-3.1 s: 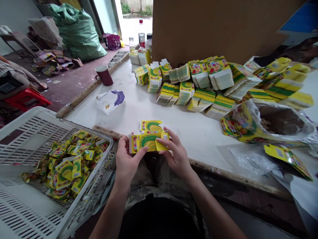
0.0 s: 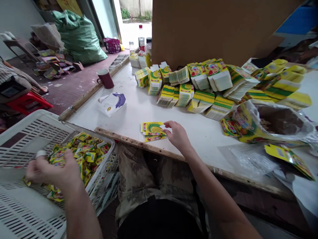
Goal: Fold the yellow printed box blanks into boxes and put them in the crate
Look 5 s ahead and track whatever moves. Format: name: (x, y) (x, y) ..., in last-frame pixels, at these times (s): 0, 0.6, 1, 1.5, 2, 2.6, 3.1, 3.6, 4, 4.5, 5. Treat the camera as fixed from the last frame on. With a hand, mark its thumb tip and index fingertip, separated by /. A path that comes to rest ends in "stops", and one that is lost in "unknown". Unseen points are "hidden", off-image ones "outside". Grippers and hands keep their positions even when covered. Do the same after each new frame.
yellow printed box: (153, 128) (150, 127) (131, 149) (129, 152) (129, 153) (141, 146) (144, 141) (144, 140) (148, 148) (98, 140) (145, 145)
left hand: (79, 150)/(53, 151) (128, 142)/(125, 133) (104, 151)/(129, 133) (116, 147)/(134, 145) (107, 145)/(132, 147) (130, 142)/(137, 142) (138, 142)/(132, 137) (142, 156)/(132, 143) (155, 159)/(143, 138) (116, 140)/(95, 131) (151, 152)/(137, 134)
right hand: (164, 129)/(163, 125) (158, 136)/(160, 128) (143, 159)/(147, 147) (141, 166)/(141, 154) (135, 170)/(136, 156) (149, 151)/(151, 156) (155, 145)/(154, 148) (156, 146)/(149, 142) (156, 152)/(148, 152) (159, 132)/(158, 128) (150, 137)/(141, 137)

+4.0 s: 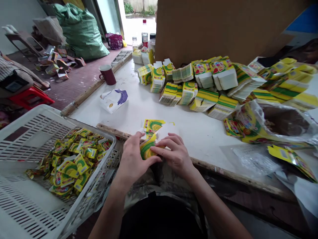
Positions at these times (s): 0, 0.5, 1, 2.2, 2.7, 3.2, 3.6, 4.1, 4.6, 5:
yellow printed box: (151, 145) (100, 136) (147, 143) (150, 146) (145, 144) (96, 129) hidden hidden hidden hidden
yellow printed box: (155, 125) (155, 125) (155, 125) (155, 125) (155, 125) (155, 125) (157, 124) (135, 143) (144, 145) (138, 148)
left hand: (157, 157)/(145, 135) (118, 136)/(97, 127) (152, 149)/(139, 131) (150, 154)/(143, 138) (150, 151)/(140, 136) (115, 135)/(86, 135) (131, 137)/(118, 131) (126, 136)/(138, 134) (143, 143)/(148, 134) (131, 139)/(141, 140)
right hand: (158, 149)/(150, 150) (161, 130)/(160, 126) (152, 134)/(144, 134) (155, 153)/(150, 149) (152, 146)/(146, 142) (160, 130)/(161, 126) (161, 132)/(162, 128) (142, 158)/(151, 150) (150, 152)/(155, 148) (141, 164)/(147, 150)

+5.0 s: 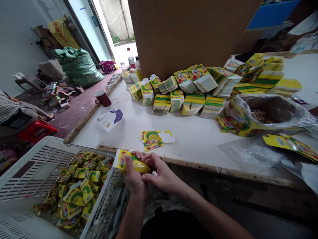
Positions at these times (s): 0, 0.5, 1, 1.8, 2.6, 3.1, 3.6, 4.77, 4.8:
yellow printed box: (132, 163) (146, 152) (147, 154) (145, 158) (156, 163) (150, 162) (149, 163) hidden hidden
yellow printed box: (154, 137) (154, 137) (154, 137) (154, 137) (154, 137) (154, 137) (154, 137) (136, 154) (136, 154)
left hand: (127, 156)/(139, 154) (137, 153)/(139, 145) (140, 154)/(140, 150) (152, 171)/(136, 145) (161, 172)/(153, 154) (157, 163)/(145, 149) (155, 170)/(149, 154) (134, 150)/(136, 143) (132, 150)/(136, 142)
right hand: (140, 179)/(145, 163) (148, 157)/(148, 150) (152, 155)/(152, 159) (153, 165)/(143, 164) (160, 154)/(146, 149) (154, 161)/(141, 151) (155, 170)/(146, 166) (153, 161)/(154, 159) (152, 163)/(153, 160)

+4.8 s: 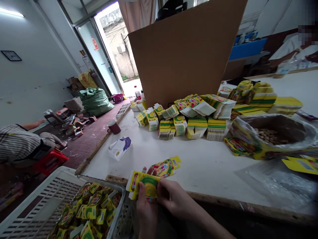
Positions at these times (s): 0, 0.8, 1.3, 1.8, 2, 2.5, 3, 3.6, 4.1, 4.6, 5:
yellow printed box: (145, 186) (140, 197) (149, 185) (159, 194) (166, 197) (159, 201) (163, 196) (84, 213) hidden hidden hidden
left hand: (141, 181)/(144, 171) (136, 188)/(145, 185) (141, 184)/(139, 178) (169, 201)/(153, 179) (173, 205)/(153, 183) (171, 200)/(155, 182) (170, 206)/(156, 182) (114, 191)/(121, 185) (132, 186)/(133, 181) (135, 187)/(135, 182) (138, 186)/(138, 182)
right hand: (163, 196)/(163, 193) (151, 221)/(156, 201) (162, 185)/(160, 185) (167, 187)/(168, 161) (165, 191)/(156, 182) (164, 200)/(150, 189) (171, 206)/(161, 205) (171, 170)/(170, 167) (174, 162)/(172, 162) (178, 163)/(176, 159) (176, 167)/(175, 157)

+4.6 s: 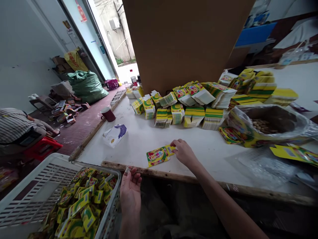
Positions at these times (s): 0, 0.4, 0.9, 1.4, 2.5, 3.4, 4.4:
yellow printed box: (160, 155) (159, 153) (133, 172) (133, 177) (138, 180) (161, 178) (156, 179)
left hand: (130, 172)/(130, 167) (133, 171)/(133, 168) (130, 166)/(138, 156) (128, 181)/(140, 161) unknown
right hand: (173, 150)/(171, 147) (170, 154)/(170, 145) (160, 181)/(155, 180) (150, 187)/(152, 187) (151, 195)/(148, 184) (166, 171)/(164, 153) (164, 189)/(152, 187)

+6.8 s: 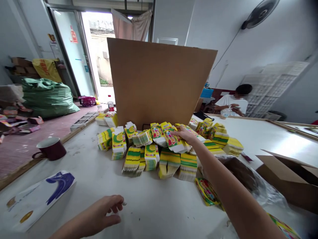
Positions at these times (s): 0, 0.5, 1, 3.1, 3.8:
stack of yellow box blanks: (173, 138) (163, 168) hidden hidden hidden
left hand: (118, 220)/(123, 209) outside/(125, 202) unknown
right hand: (170, 131)/(173, 128) (162, 154)/(168, 134) outside/(127, 230) outside outside

